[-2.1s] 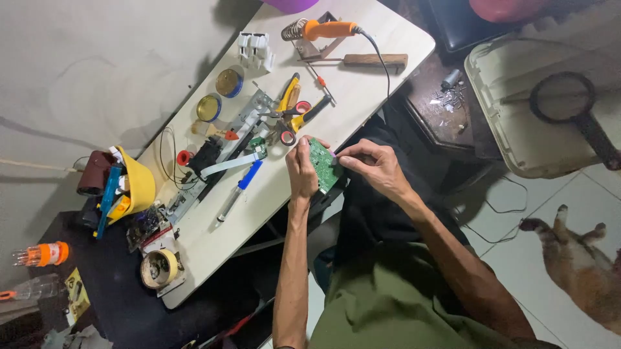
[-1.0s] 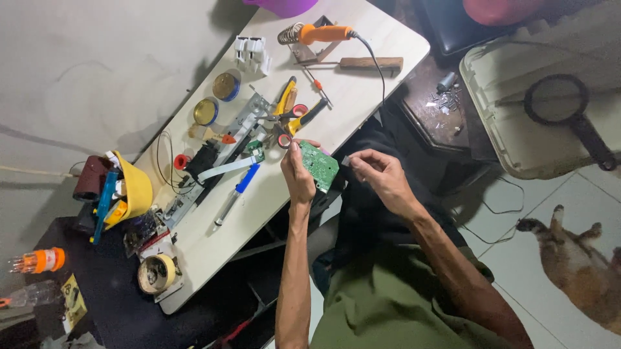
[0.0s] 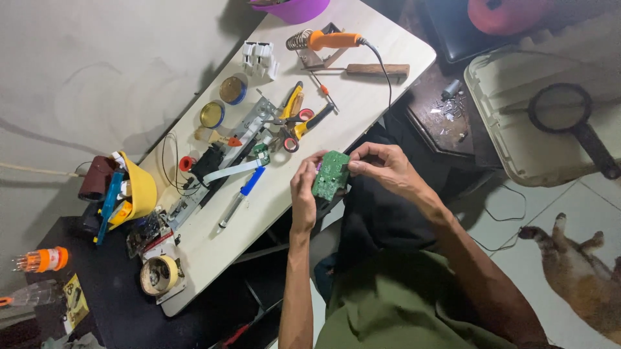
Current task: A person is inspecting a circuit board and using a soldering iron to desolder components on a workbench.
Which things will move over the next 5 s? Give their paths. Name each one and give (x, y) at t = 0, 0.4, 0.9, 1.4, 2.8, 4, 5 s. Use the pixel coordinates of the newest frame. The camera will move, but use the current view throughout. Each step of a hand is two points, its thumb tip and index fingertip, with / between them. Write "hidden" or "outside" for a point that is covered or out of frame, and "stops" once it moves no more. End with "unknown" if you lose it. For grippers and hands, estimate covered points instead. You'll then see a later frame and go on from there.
left hand: (312, 161)/(328, 151) (312, 164)/(326, 147) (317, 164)/(331, 148) (321, 165)/(329, 145) (322, 164)/(330, 145) (326, 164)/(333, 147) (327, 165)/(332, 148)

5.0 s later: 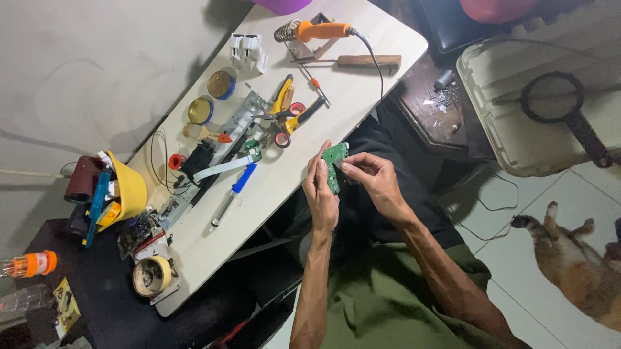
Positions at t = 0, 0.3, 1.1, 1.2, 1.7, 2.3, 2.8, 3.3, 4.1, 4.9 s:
small metal blade: (339, 165) (339, 164) (346, 168) (351, 161) (354, 159) (338, 170) (338, 169) (341, 171) stops
right hand: (339, 167)/(341, 160) (339, 167)/(341, 163) (346, 170)/(345, 165) (353, 162)/(352, 157) (360, 158)/(360, 157) (343, 170)/(340, 153) (346, 174)/(340, 155) (345, 175)/(343, 159) (349, 175)/(351, 176) (351, 169)/(352, 170)

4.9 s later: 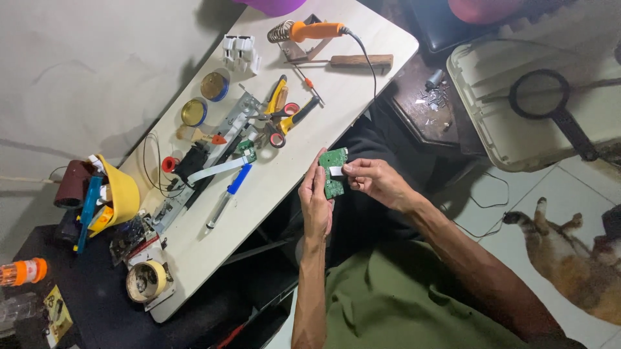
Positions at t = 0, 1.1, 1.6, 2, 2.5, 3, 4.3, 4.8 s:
green circuit board: (333, 172) (321, 173) (322, 175) (323, 181) (309, 182) (317, 164) (313, 156) (313, 156)
small metal blade: (337, 171) (339, 170) (338, 165) (336, 169) (341, 166) (342, 166) (327, 158) (326, 158)
left hand: (318, 165)/(320, 147) (305, 169)/(306, 151) (307, 176)/(306, 162) (308, 178)/(305, 163) (276, 186)/(304, 160) (312, 174)/(322, 179) (311, 157)/(313, 167) (312, 159)/(314, 169)
right hand: (345, 169)/(346, 170) (347, 169)/(344, 170) (350, 169)/(345, 157) (344, 174)/(344, 168) (348, 170)/(349, 169) (346, 173)/(347, 170) (331, 162)/(331, 152) (330, 162)/(331, 152)

